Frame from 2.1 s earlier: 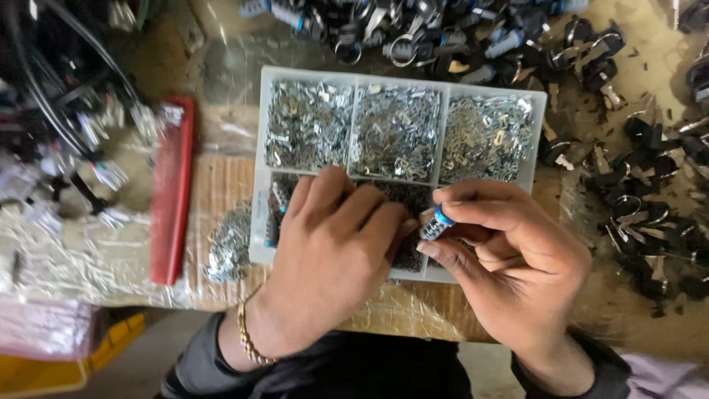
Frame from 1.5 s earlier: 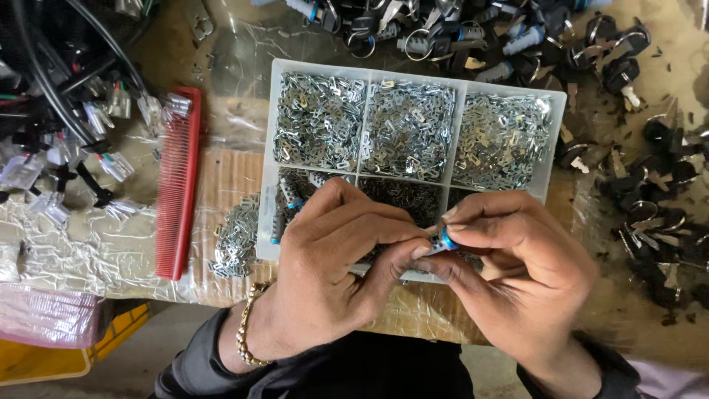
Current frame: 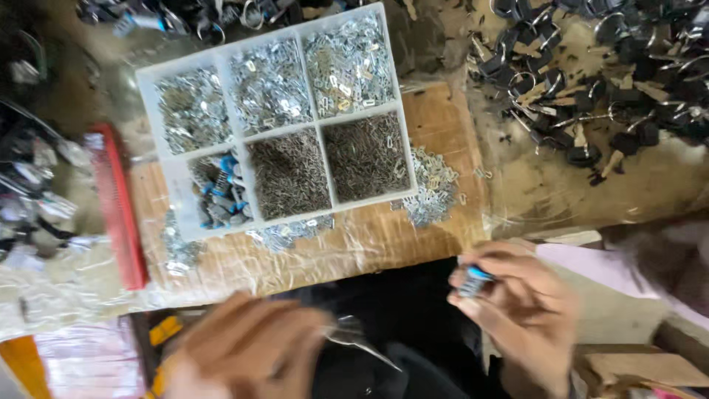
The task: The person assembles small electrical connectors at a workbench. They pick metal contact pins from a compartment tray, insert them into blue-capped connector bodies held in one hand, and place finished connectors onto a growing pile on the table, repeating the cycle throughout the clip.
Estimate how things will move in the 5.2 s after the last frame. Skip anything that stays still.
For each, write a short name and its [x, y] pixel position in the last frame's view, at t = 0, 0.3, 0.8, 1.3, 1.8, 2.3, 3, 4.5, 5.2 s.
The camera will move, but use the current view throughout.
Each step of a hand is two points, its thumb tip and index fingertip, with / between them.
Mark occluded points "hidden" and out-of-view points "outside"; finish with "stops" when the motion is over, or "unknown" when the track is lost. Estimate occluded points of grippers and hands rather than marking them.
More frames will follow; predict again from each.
blue-capped grey cylindrical connector body: [474, 280] [544, 253] [489, 299] [439, 307] [451, 302] [431, 307] [420, 303] [377, 310] [364, 320]
pair of black-headed keys on a ring: [352, 336] [469, 213] [456, 219] stops
left hand: [306, 312]/[299, 306] [416, 267]/[426, 241] [264, 353]/[259, 359] [367, 289]/[369, 259] [393, 272]/[388, 224] [351, 296]/[353, 280] [317, 292]/[306, 284] [306, 294]/[298, 285] [353, 342]/[353, 320]
right hand: [475, 305]/[489, 267] [536, 283]/[569, 249] [483, 319]/[500, 279] [440, 335]/[454, 282] [454, 322]/[462, 285] [428, 327]/[438, 291] [417, 326]/[428, 280] [378, 326]/[377, 288] [380, 343]/[374, 315]

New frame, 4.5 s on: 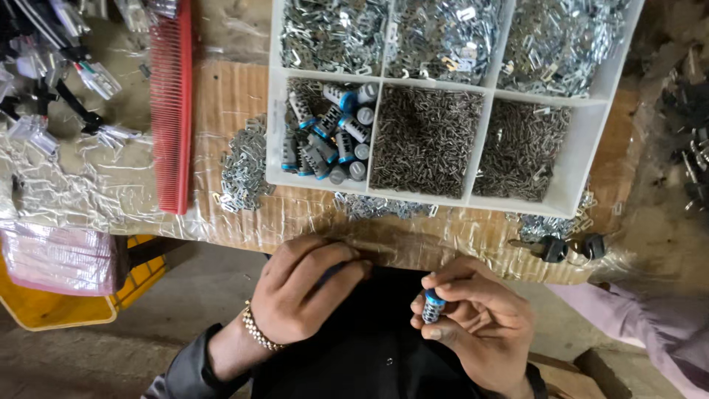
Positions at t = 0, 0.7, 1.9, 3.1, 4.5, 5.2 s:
blue-capped grey cylindrical connector body: [432, 307] [411, 310] [437, 303] hidden [409, 299] [408, 297]
left hand: [361, 268]/[364, 260] [406, 336]/[421, 317] [424, 321]/[434, 311] [382, 341]/[391, 326] [281, 209]/[267, 203] [271, 219]/[267, 207]
right hand: [427, 322]/[440, 286] [421, 338]/[426, 311] [433, 328]/[439, 297] [402, 340]/[400, 312] [404, 315]/[413, 282] [404, 312]/[411, 281]

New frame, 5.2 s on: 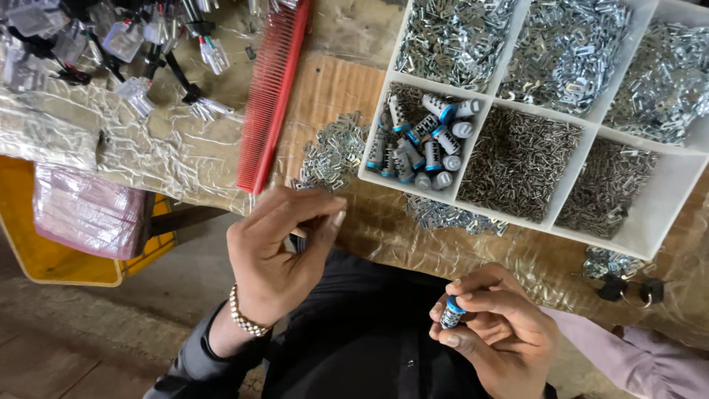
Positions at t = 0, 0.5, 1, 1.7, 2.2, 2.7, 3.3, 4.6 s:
blue-capped grey cylindrical connector body: [452, 313] [469, 312] [472, 315] [458, 314] [435, 363] [506, 342] [461, 310] [441, 309]
pair of black-headed keys on a ring: [631, 290] [631, 290] [631, 290] [631, 290] [631, 290] [631, 290] [631, 290] [353, 270]
left hand: [333, 214]/[335, 202] [385, 265]/[396, 265] [451, 322]/[458, 316] [425, 301]/[428, 299] [431, 370]/[443, 332] [417, 302]/[436, 290] [392, 272]/[408, 266] [387, 292]/[382, 274]
right hand: [445, 327]/[458, 297] [462, 330]/[482, 291] [462, 333]/[480, 299] [454, 336]/[471, 299] [438, 375]/[437, 343] [500, 362]/[520, 325] [453, 330]/[471, 294] [465, 317]/[464, 299]

